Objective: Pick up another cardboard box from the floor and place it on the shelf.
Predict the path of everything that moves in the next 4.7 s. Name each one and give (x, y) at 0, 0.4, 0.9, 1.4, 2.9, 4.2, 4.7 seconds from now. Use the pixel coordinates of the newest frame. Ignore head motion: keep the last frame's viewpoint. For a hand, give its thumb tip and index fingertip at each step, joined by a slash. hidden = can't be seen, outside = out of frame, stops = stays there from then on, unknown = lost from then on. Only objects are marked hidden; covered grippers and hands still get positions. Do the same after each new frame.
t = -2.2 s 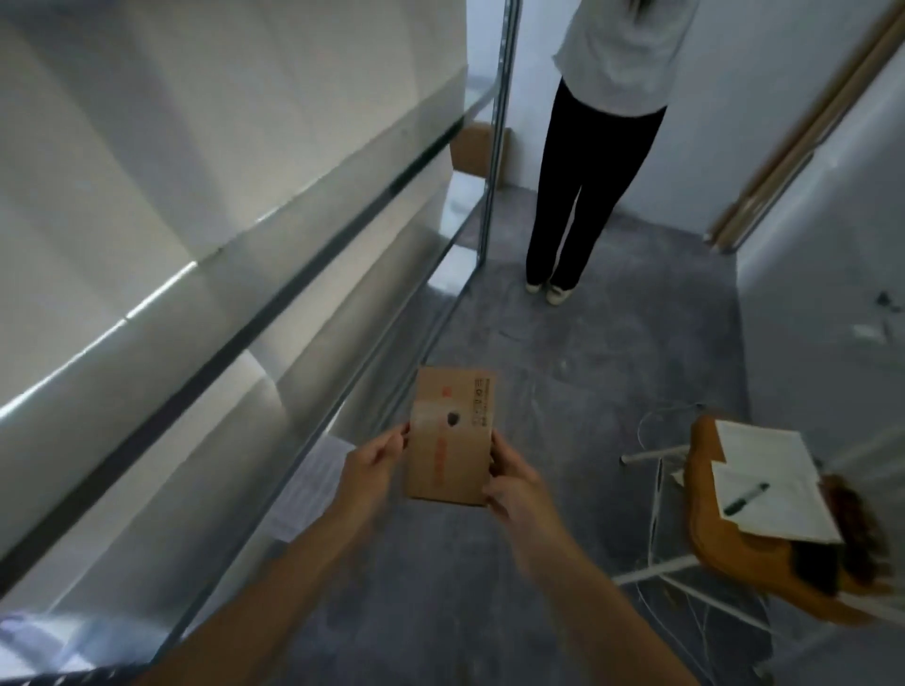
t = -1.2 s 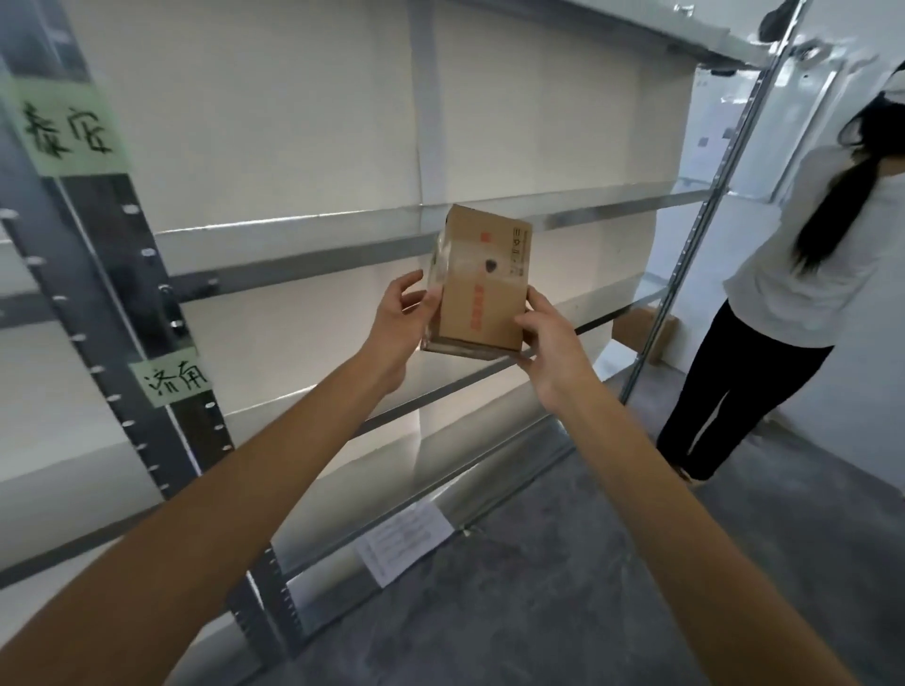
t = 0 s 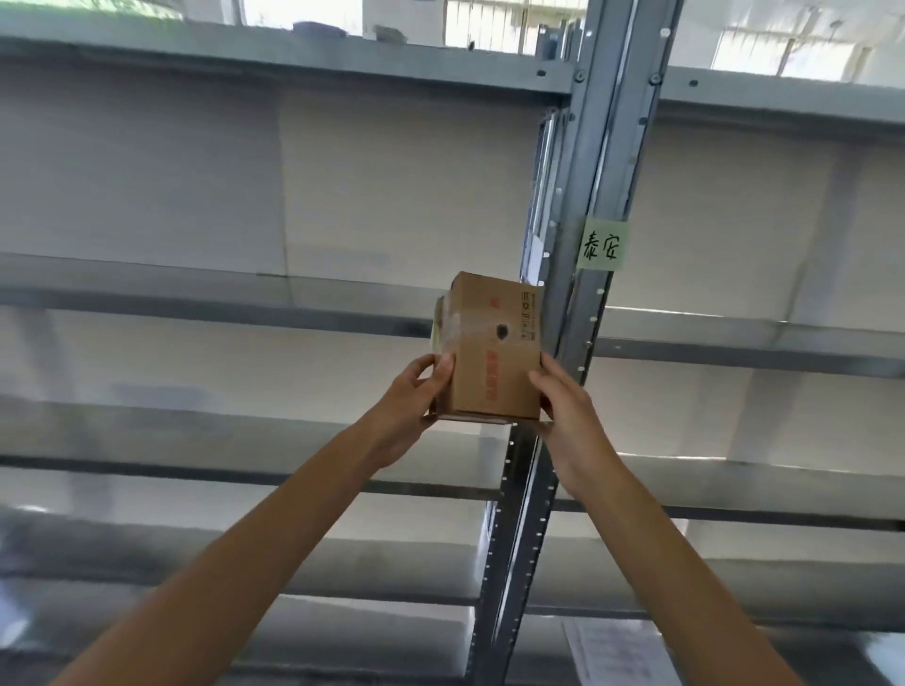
small cardboard box with green 泰安 note: (488, 348) (334, 351) (200, 343) (174, 283) (81, 229) (68, 224) (67, 237)
left hand: (453, 359)/(452, 355) (290, 361)/(311, 360) (152, 360)/(177, 354) (145, 305)/(142, 288) (23, 255)/(84, 256) (13, 228)/(31, 232) (16, 252)/(51, 218)
right hand: (531, 371)/(525, 343) (374, 371)/(370, 341) (231, 357)/(236, 333) (160, 285)/(215, 275) (71, 233)/(117, 233) (90, 279)/(106, 224) (67, 278)/(101, 235)

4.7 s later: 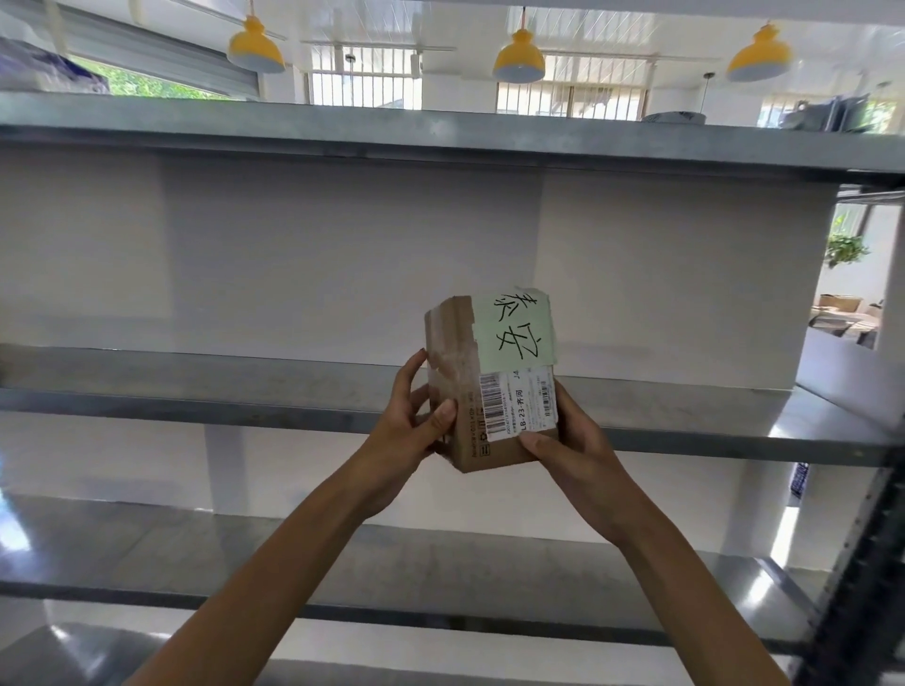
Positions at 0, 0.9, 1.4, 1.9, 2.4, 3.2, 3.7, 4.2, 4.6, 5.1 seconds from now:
small cardboard box with green 泰安 note: (492, 379) (505, 390) (507, 382) (499, 377) (511, 367) (435, 358) (275, 375) (87, 445) outside outside
left hand: (462, 408)/(437, 348) (505, 431)/(439, 322) (491, 422)/(437, 361) (464, 415)/(427, 388) (456, 385)/(442, 372) (384, 377)/(370, 364) (205, 406)/(203, 388) outside outside outside
right hand: (514, 439)/(516, 372) (548, 425)/(534, 392) (571, 393)/(581, 360) (571, 380)/(570, 365) (577, 365)/(578, 337) (490, 358)/(489, 330) (348, 377)/(342, 345) (176, 431)/(174, 398) (41, 489)/(36, 457) outside

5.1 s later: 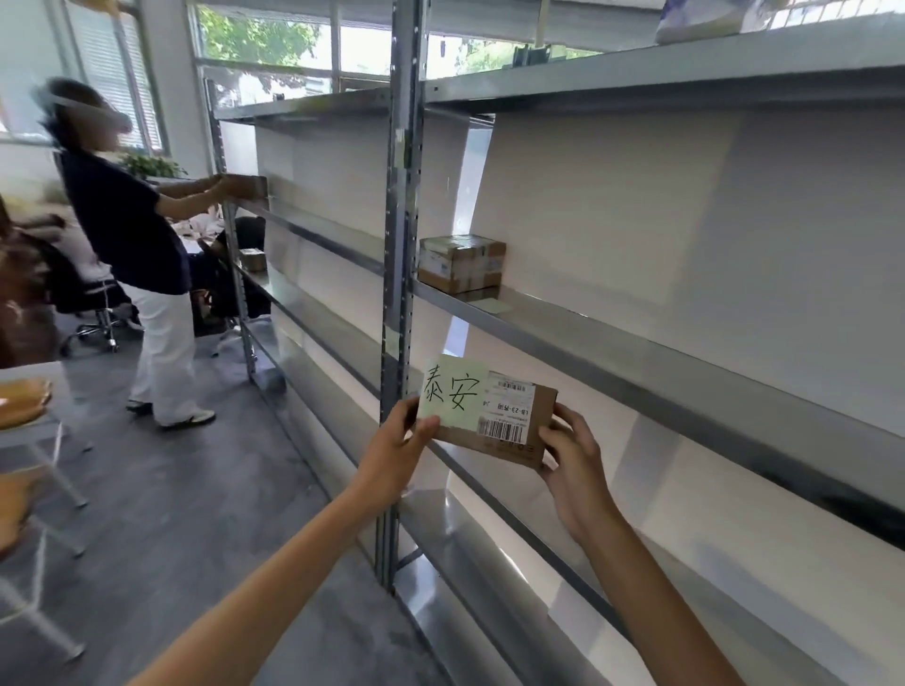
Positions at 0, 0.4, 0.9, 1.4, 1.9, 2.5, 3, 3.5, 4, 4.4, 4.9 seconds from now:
small cardboard box with green 泰安 note: (485, 412) (458, 378) (423, 353) (414, 353) (418, 355) (409, 363) (401, 357) (417, 355) (440, 369) (449, 389) (448, 397)
left hand: (437, 414)/(434, 400) (420, 381)/(414, 370) (388, 351)/(394, 346) (383, 351)/(391, 346) (388, 352)/(395, 350) (380, 359)/(391, 359) (369, 337)/(384, 349) (388, 335)/(400, 347) (422, 355)/(424, 364) (430, 379)/(432, 386) (432, 389)/(436, 392)
right hand: (542, 430)/(540, 403) (496, 389)/(501, 372) (453, 363)/(459, 351) (436, 360)/(449, 349) (440, 361)/(454, 353) (433, 377)/(443, 370) (430, 372)/(423, 369) (444, 364)/(436, 363) (457, 372)/(467, 379) (460, 397)/(471, 399) (455, 412)/(470, 411)

